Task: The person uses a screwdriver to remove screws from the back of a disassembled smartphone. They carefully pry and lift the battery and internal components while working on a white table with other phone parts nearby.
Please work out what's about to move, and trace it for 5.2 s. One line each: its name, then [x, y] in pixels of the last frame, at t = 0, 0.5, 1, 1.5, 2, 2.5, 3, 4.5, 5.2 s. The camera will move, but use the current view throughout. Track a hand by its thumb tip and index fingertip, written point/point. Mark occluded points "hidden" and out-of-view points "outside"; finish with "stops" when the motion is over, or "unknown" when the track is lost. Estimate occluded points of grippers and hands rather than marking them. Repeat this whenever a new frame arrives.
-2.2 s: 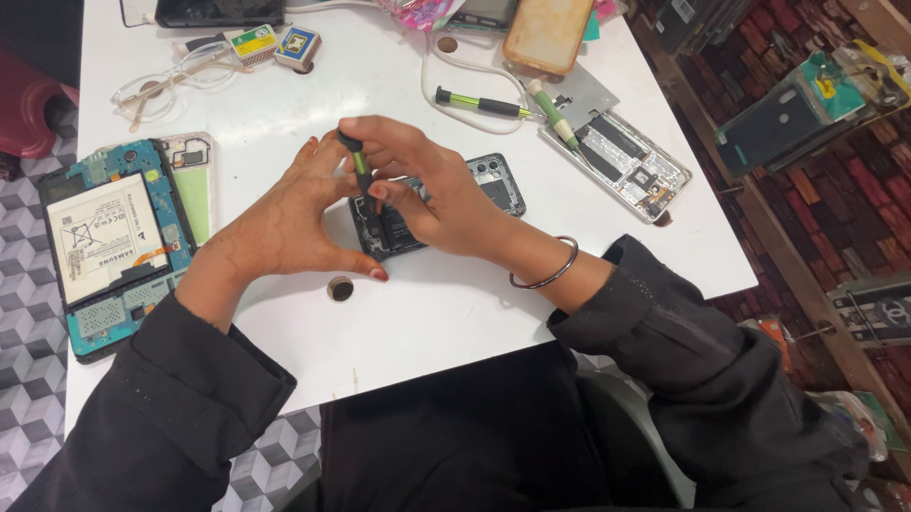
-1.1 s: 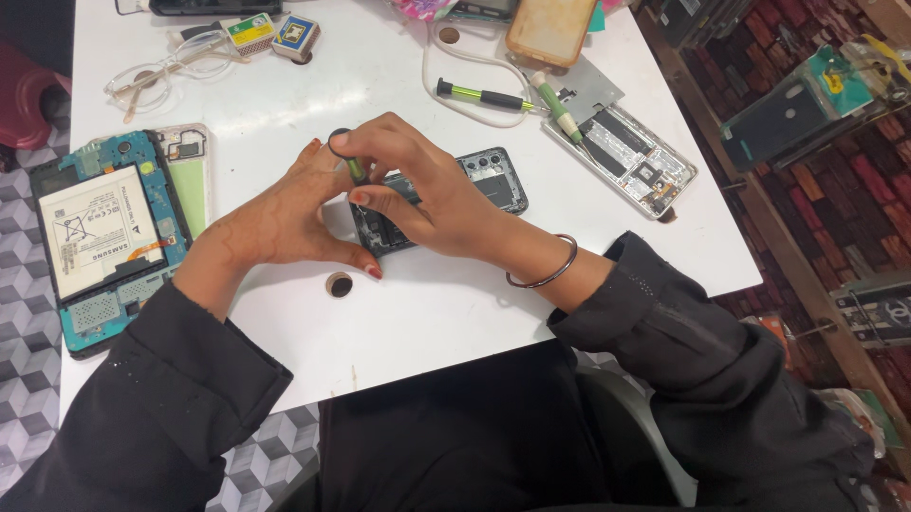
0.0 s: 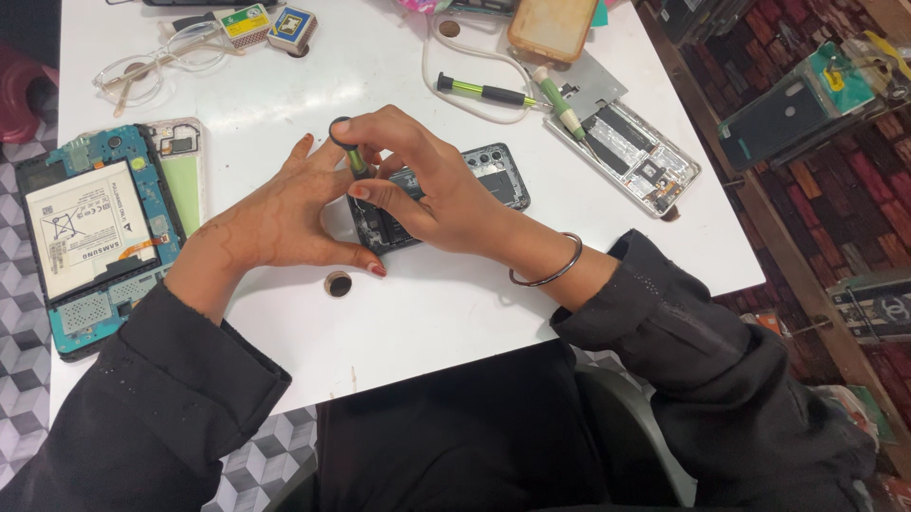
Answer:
black smartphone with open back: [438, 198] [439, 198] [436, 197] [417, 182] stops
green and black precision screwdriver: [360, 169] [359, 169] [359, 170] [356, 173] [344, 174] [342, 159] [346, 171] [333, 173] [343, 166]
left hand: [378, 279]/[385, 189] [378, 279]/[389, 189] [378, 280]/[384, 196] [377, 283]/[376, 199] [381, 270]/[364, 211] [375, 264]/[361, 185] [377, 268]/[344, 199] [379, 270]/[376, 194] [380, 265]/[367, 138]
right hand: [354, 196]/[343, 130] [354, 196]/[348, 139] [364, 178]/[352, 134] [358, 180]/[345, 140] [329, 196]/[317, 143] [346, 174]/[335, 119] [356, 172]/[343, 131] [334, 193]/[314, 142] [358, 172]/[334, 119]

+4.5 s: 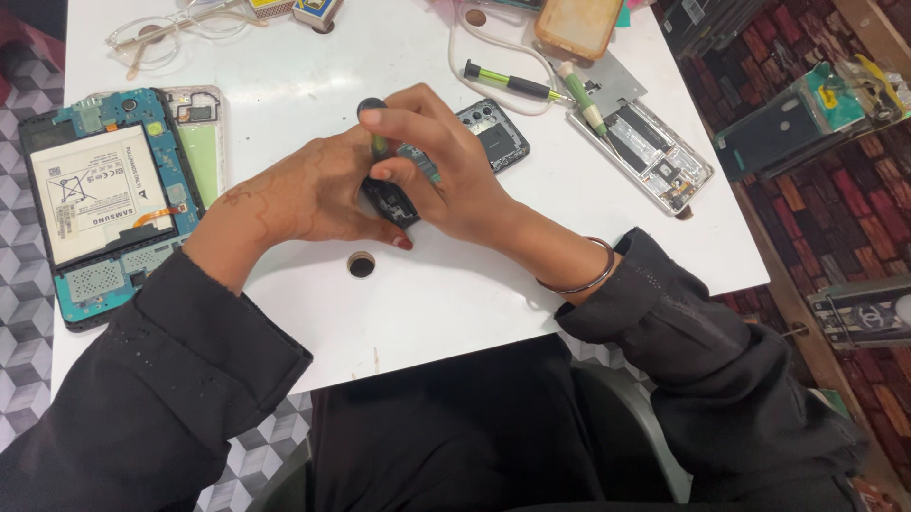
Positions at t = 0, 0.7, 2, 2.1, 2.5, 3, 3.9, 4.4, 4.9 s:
green and black precision screwdriver: [380, 151] [388, 145] [464, 114] [470, 120] [480, 113] [477, 121] [474, 120] [474, 123] [456, 63]
left hand: [401, 256]/[400, 180] [404, 251]/[396, 123] [351, 174]/[357, 167] [324, 145]/[343, 130] [219, 111]/[231, 92] [256, 103]/[274, 97] [239, 93]/[278, 94] [255, 131]/[312, 130] [234, 105]/[254, 114]
right hand: [374, 172]/[369, 117] [396, 154]/[391, 96] [414, 164]/[407, 80] [417, 166]/[414, 86] [421, 138]/[429, 83] [421, 131]/[427, 96] [422, 128]/[428, 104] [428, 128]/[428, 106] [437, 67]/[449, 58]

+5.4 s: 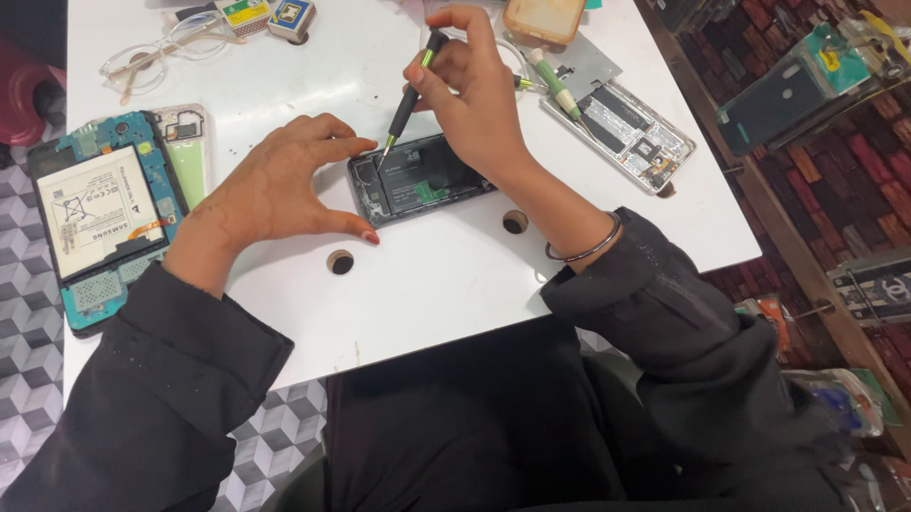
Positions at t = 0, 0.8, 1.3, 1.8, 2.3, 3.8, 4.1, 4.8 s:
green and black precision screwdriver: [410, 97] [434, 132] [432, 136] [427, 124] [420, 124] [418, 136] [417, 137] [430, 151]
left hand: [373, 244]/[372, 150] [378, 249]/[370, 164] [381, 249]/[370, 164] [380, 249]/[372, 163] [381, 250]/[373, 166] [361, 237]/[362, 172] [356, 237]/[359, 176] [356, 240]/[355, 177]
right hand: [409, 70]/[432, 24] [432, 122]/[452, 118] [440, 129]/[451, 117] [434, 110]/[441, 99] [423, 106]/[428, 98] [428, 131]/[424, 120] [428, 134]/[425, 125] [420, 156]/[439, 144]

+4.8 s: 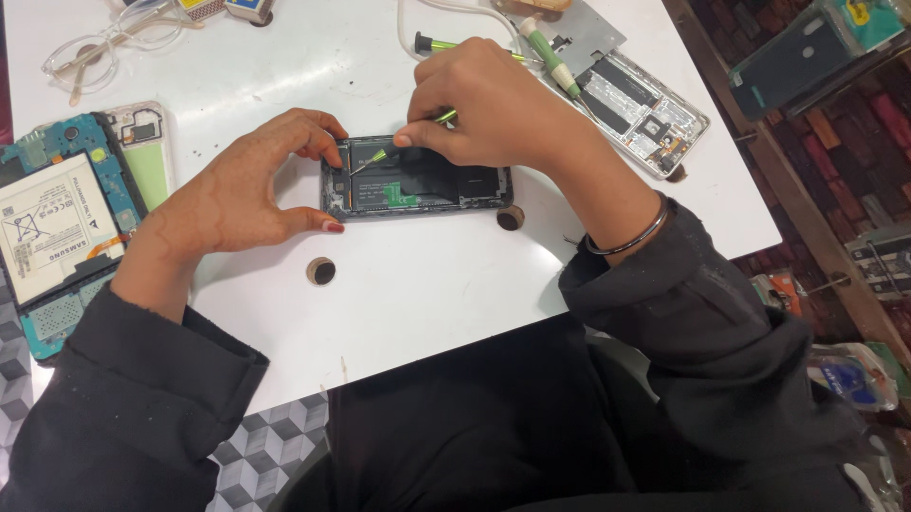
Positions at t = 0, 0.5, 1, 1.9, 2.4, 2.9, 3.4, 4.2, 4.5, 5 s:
black smartphone with open back: [417, 174] [417, 174] [417, 175] [400, 164] [402, 165] [408, 157] [418, 148] [412, 125] [411, 125] [403, 126]
green and black precision screwdriver: [413, 137] [419, 155] [414, 133] [404, 130] [407, 128] [402, 93] [422, 84] [434, 64] [436, 66] [426, 69]
left hand: [339, 236]/[334, 169] [342, 237]/[334, 169] [353, 240]/[341, 148] [365, 239]/[334, 139] [364, 242]/[324, 154] [370, 236]/[353, 99] [367, 216]/[351, 112] [348, 196]/[299, 80] [350, 192]/[302, 74] [347, 191]/[299, 72]
right hand: [402, 143]/[422, 128] [414, 177]/[438, 153] [401, 158]/[412, 126] [384, 151]/[384, 131] [387, 152]/[384, 131] [394, 119]/[391, 93] [397, 91]/[402, 77] [418, 72]/[421, 69] [418, 78]/[425, 71] [418, 89]/[423, 64]

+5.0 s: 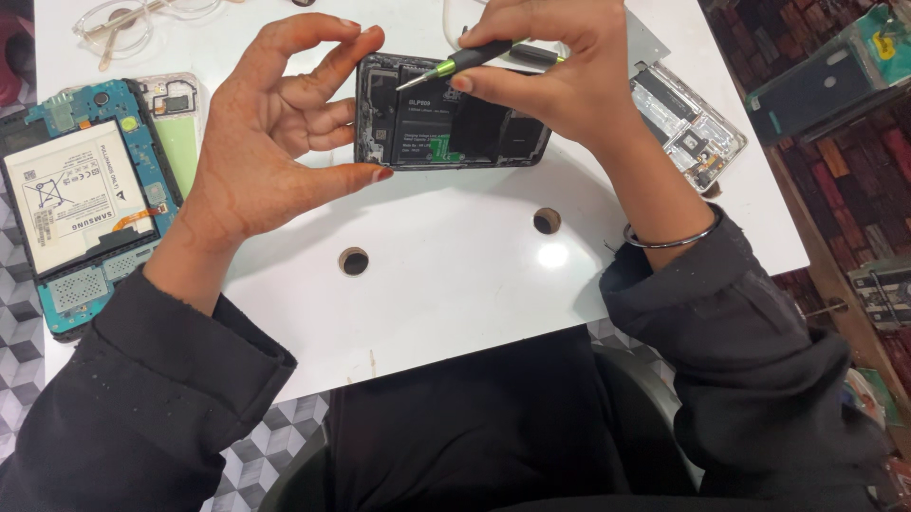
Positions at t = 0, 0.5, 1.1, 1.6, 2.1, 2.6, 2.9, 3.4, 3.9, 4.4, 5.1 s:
black smartphone with open back: [453, 114] [454, 116] [451, 117] [451, 120] [466, 149] [462, 145] [456, 137] [443, 126] [443, 122] [443, 125] [462, 178]
green and black precision screwdriver: [477, 54] [483, 46] [472, 54] [476, 61] [479, 69] [470, 83] [468, 88] [456, 95] [454, 104] [454, 93] [449, 94]
left hand: [384, 178]/[352, 46] [385, 181]/[349, 40] [383, 189]/[333, 32] [380, 180]/[340, 28] [388, 189]/[349, 29] [385, 187]/[347, 33] [378, 182]/[341, 36] [374, 174]/[340, 50] [373, 172]/[346, 70] [373, 176]/[348, 69] [379, 208]/[387, 83]
right hand: [465, 75]/[475, 49] [487, 61]/[493, 47] [470, 68]/[474, 49] [450, 80]/[466, 58] [458, 94]/[471, 71] [458, 97]/[465, 85] [436, 107]/[452, 89] [420, 111]/[440, 91] [413, 113]/[440, 102] [414, 111]/[439, 94] [440, 124]/[453, 101]

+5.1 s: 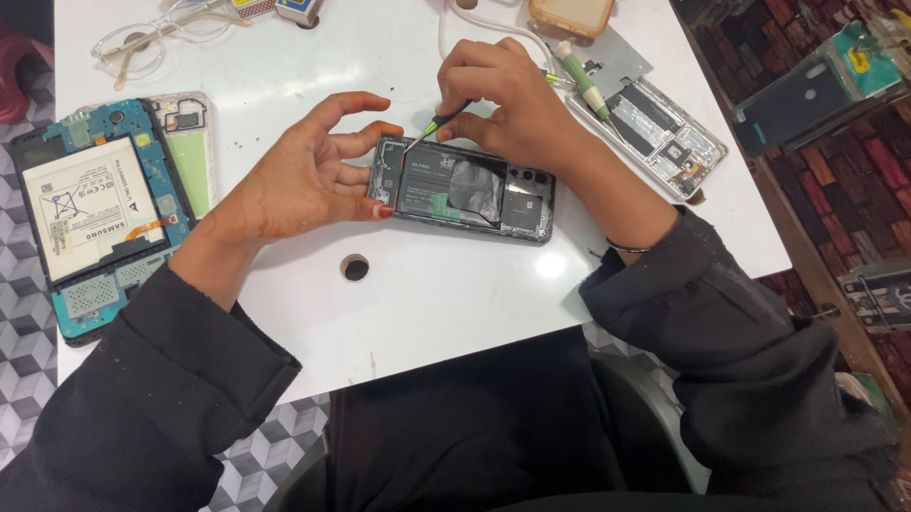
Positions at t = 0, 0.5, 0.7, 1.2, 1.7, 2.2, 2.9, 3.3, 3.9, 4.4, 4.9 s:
black smartphone with open back: [463, 189] [506, 258] [492, 240] [475, 177] [483, 177] [483, 188] [471, 202] [465, 202] [465, 202] [471, 198] [479, 190]
green and black precision screwdriver: [450, 112] [438, 122] [438, 109] [479, 113] [472, 131] [472, 138] [468, 147] [463, 150] [465, 156] [470, 144] [468, 95]
left hand: [386, 217]/[392, 104] [414, 248]/[426, 129] [409, 245]/[412, 112] [428, 235]/[409, 158] [433, 251]/[406, 173] [437, 275]/[417, 189] [435, 298]/[412, 208] [427, 293]/[413, 208] [427, 294]/[412, 216] [418, 274]/[408, 187] [414, 254]/[403, 203]
right hand: [442, 139]/[454, 119] [424, 146]/[427, 130] [422, 132]/[429, 113] [444, 129]/[451, 112] [475, 233]/[438, 138] [490, 248]/[419, 125] [483, 256]/[406, 113] [482, 257]/[408, 116] [480, 256]/[406, 120] [461, 164]/[425, 99] [482, 77]/[446, 74]

